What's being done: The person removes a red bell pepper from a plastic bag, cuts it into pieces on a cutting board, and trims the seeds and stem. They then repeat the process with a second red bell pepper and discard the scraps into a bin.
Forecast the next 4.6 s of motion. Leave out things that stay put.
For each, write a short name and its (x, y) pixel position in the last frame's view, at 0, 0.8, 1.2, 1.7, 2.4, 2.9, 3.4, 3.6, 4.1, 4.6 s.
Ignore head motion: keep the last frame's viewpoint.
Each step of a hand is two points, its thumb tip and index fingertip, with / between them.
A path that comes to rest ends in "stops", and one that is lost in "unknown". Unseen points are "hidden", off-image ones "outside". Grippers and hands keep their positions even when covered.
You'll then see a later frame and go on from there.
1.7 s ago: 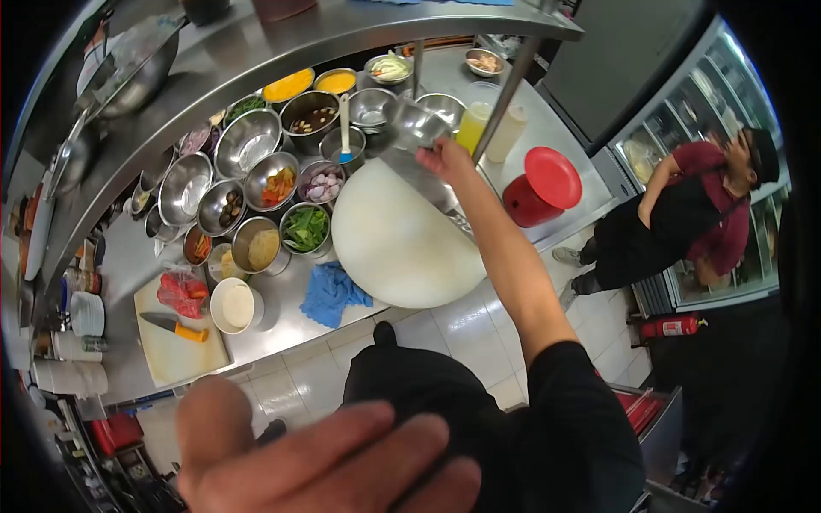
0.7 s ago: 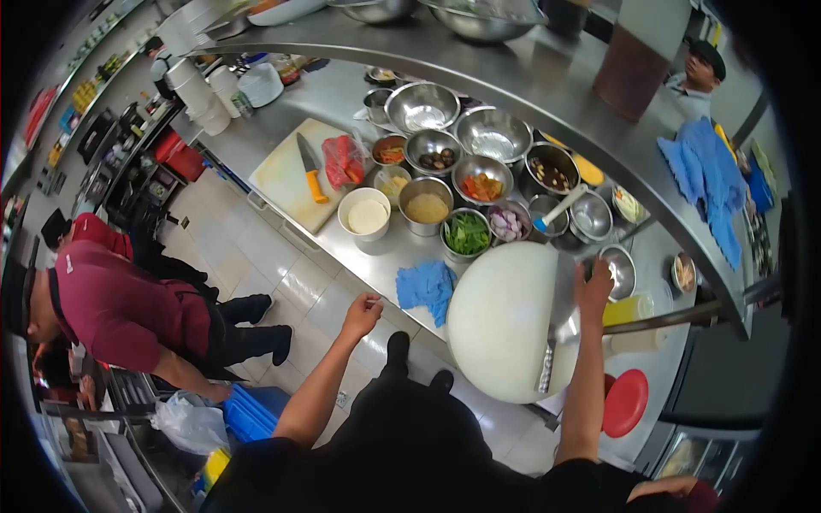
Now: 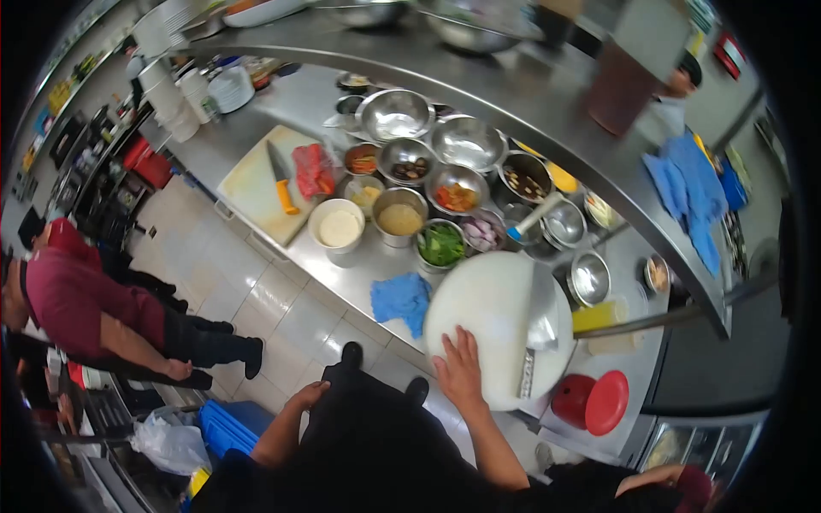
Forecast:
chef's knife with yellow handle: (280, 177) (271, 168) (303, 143) (307, 127) (271, 105) (265, 129) (273, 212) (272, 212) (246, 199) (245, 190)
clear plastic bag of red peppers: (313, 171) (313, 171) (313, 171) (301, 163) (251, 135) stops
orange-red bell pepper: hidden hidden hidden (294, 176) (237, 144) (229, 145) (256, 179) stops
left hand: (327, 381)/(330, 384) (260, 289)/(258, 295) (281, 197)/(276, 193) (289, 173)/(287, 150) (231, 138)/(231, 128) (230, 148)/(232, 135) (253, 187)/(264, 168) stops
right hand: (437, 356)/(447, 335) (276, 205)/(280, 189) (298, 177)/(309, 169) (309, 162)/(320, 153) (259, 133)/(269, 130) (247, 151)/(254, 158) (258, 238)/(268, 242) (258, 235)/(271, 235) (235, 232)/(244, 229) (235, 218)/(242, 218)

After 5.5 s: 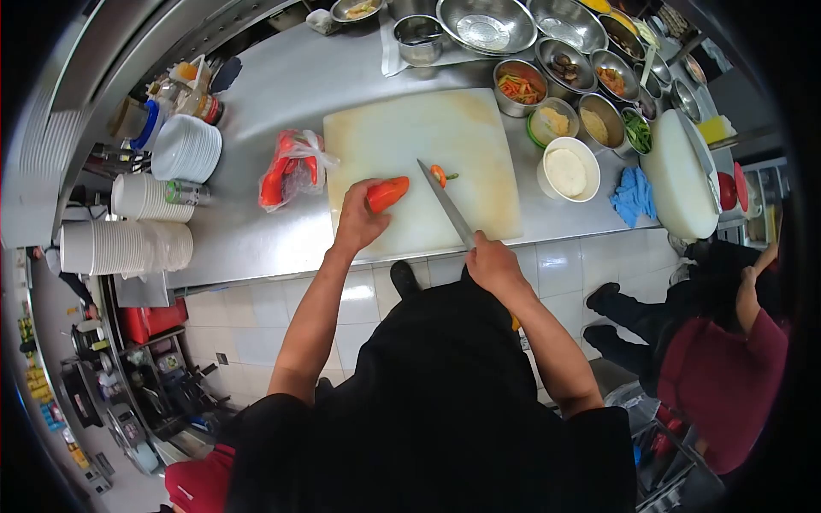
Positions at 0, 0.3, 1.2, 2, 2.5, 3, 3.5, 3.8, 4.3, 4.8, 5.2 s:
chef's knife with yellow handle: (453, 214) (437, 232) (445, 203) (441, 213) (427, 234) stops
right hand: (471, 251)/(478, 241) (462, 269)/(469, 256) (463, 256)/(467, 231) (461, 258)/(466, 238) (459, 282)/(460, 264) (452, 279)/(457, 269) (452, 278)/(457, 268) (452, 278)/(459, 271) (452, 276)/(458, 265) stops

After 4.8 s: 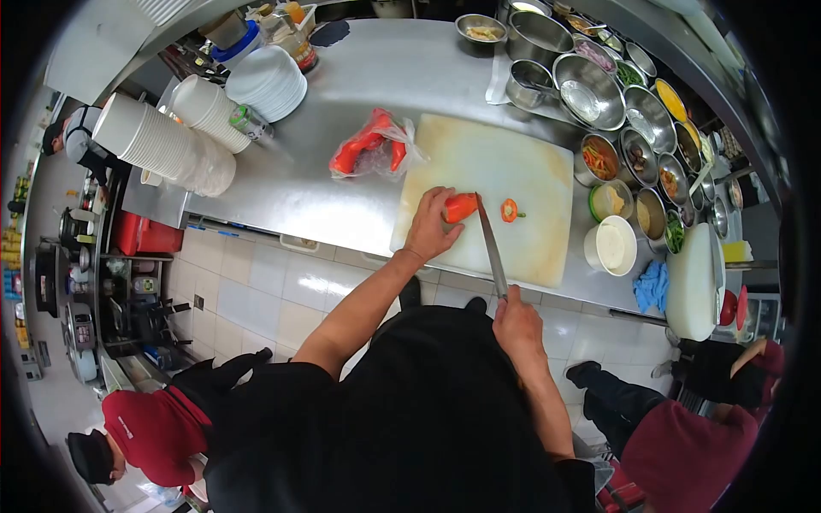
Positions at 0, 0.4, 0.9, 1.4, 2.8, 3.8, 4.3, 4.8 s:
chef's knife with yellow handle: (494, 254) (492, 255) (490, 256) (483, 255) (474, 255) (480, 253) (483, 270) (473, 288)
orange-red bell pepper: (460, 206) (461, 206) (465, 207) (467, 207) (454, 209) (432, 203) (440, 218) (445, 222)
left hand: (459, 223)/(451, 186) (459, 217)/(453, 189) (461, 215)/(464, 190) (462, 214)/(468, 193) (450, 216)/(448, 200) (425, 210)/(440, 186) (432, 224)/(450, 199) (431, 233)/(450, 209)
right hand: (502, 300)/(511, 294) (503, 302)/(512, 291) (500, 303)/(508, 292) (493, 290)/(496, 277) (486, 295)/(492, 280) (498, 288)/(501, 256) (496, 298)/(496, 272) (484, 307)/(484, 285)

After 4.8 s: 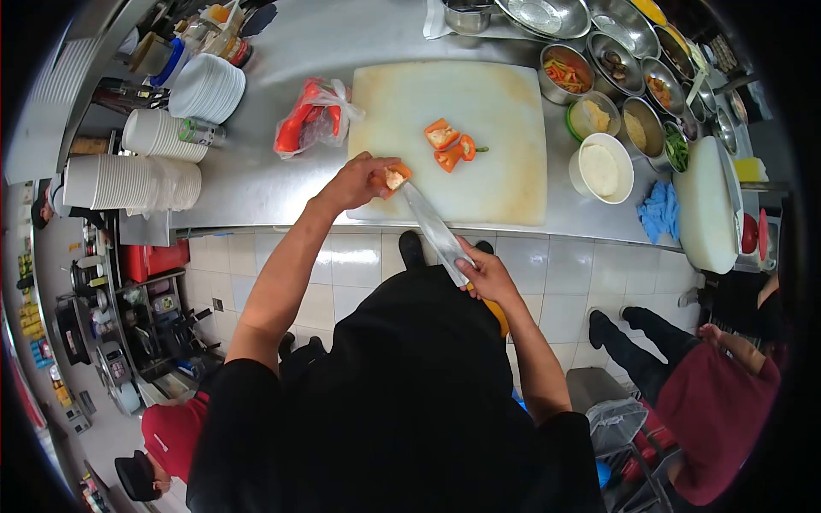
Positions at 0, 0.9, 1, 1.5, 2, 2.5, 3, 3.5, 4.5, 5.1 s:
chef's knife with yellow handle: (443, 241) (431, 226) (442, 224) (464, 240) (458, 238) (460, 226) (455, 197) (448, 192) (438, 196) (441, 213)
orange-red bell pepper: (395, 176) (393, 174) (390, 179) (398, 171) (387, 97) stops
red pepper half-section: (441, 133) (441, 133) (441, 133) (441, 133) (441, 133) (443, 139) (410, 140) (412, 141) (400, 141) (395, 143)
left hand: (382, 191)/(398, 160) (382, 197)/(394, 158) (378, 188)/(377, 149) (387, 172)/(389, 158) (376, 100)/(362, 79) (441, 135)/(441, 117) (406, 139)/(410, 124) (406, 142)/(413, 127) (385, 145)/(408, 125) (380, 152)/(401, 122)
right hand: (457, 260)/(455, 235) (444, 239)/(443, 215) (457, 243)/(457, 220) (480, 260)/(473, 242) (475, 260)/(473, 236) (475, 263)/(481, 229) (475, 247)/(478, 200) (471, 246)/(467, 199) (465, 250)/(460, 203) (460, 237)/(456, 202)

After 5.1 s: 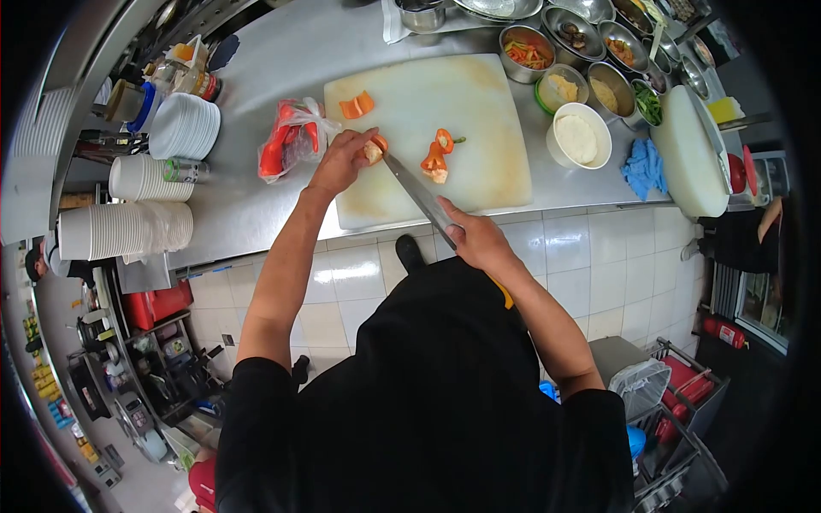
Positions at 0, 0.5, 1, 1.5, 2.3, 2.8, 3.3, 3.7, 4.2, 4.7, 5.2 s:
chef's knife with yellow handle: (430, 208) (431, 217) (429, 217) (432, 216) (443, 234) (438, 226) (422, 208) (434, 199) (437, 192) (478, 187) (475, 125)
pepper top with green stem: (444, 141) (444, 141) (444, 141) (444, 141) (444, 141) (444, 141) (444, 141) (444, 141) (444, 141) (376, 115) (420, 164)
red pepper half-section: (375, 149) (373, 147) (379, 147) (385, 156) (384, 130) (353, 113) (362, 111) stops
red pepper tip: (434, 162) (434, 162) (434, 162) (434, 162) (434, 162) (434, 162) (434, 162) (437, 135) (441, 104) (424, 96) (424, 96)
left hand: (361, 160)/(376, 127) (373, 161)/(363, 128) (372, 165)/(360, 137) (379, 138)/(378, 129) (375, 137)/(373, 126) (359, 124)/(351, 120) (437, 139)/(426, 121) (451, 157)/(437, 118) (456, 108)/(451, 90) (376, 122)/(378, 119) (418, 163)/(407, 167)
right hand: (452, 227)/(442, 194) (444, 226)/(437, 200) (443, 226)/(434, 201) (451, 225)/(439, 199) (466, 249)/(451, 222) (463, 245)/(453, 217) (447, 234)/(434, 202) (453, 221)/(444, 189) (458, 217)/(450, 187) (508, 235)/(506, 213) (467, 160)/(473, 144)

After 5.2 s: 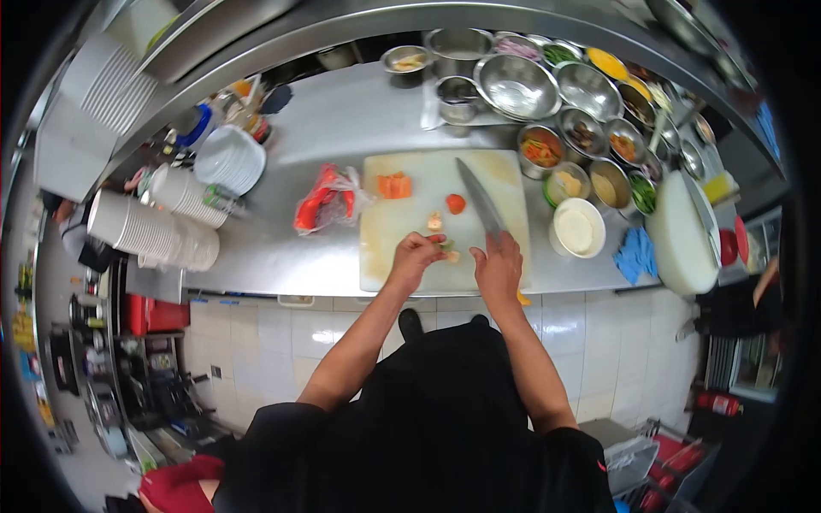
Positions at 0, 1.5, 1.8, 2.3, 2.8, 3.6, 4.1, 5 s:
chef's knife with yellow handle: (489, 215) (492, 216) (500, 217) (500, 245) (439, 231) (431, 195) (431, 195) (440, 209)
clear plastic bag of red peppers: (328, 199) (328, 199) (328, 199) (328, 199) (333, 194) (322, 213) (313, 215) (323, 208)
long red bell pepper: hidden hidden hidden hidden hidden (302, 215) (239, 235) (408, 246)
left hand: (438, 243)/(428, 245) (430, 204)/(431, 189) (480, 254)/(464, 218) (369, 223)/(371, 209) (303, 205)/(298, 197) (304, 226)/(288, 210) (236, 234)/(237, 224) (403, 243)/(383, 237)
right hand: (478, 245)/(485, 231) (505, 258)/(514, 237) (511, 244)/(514, 227) (498, 286)/(504, 288) (452, 275)/(457, 255) (312, 203)/(304, 192) (307, 200)/(298, 187) (445, 258)/(452, 226)

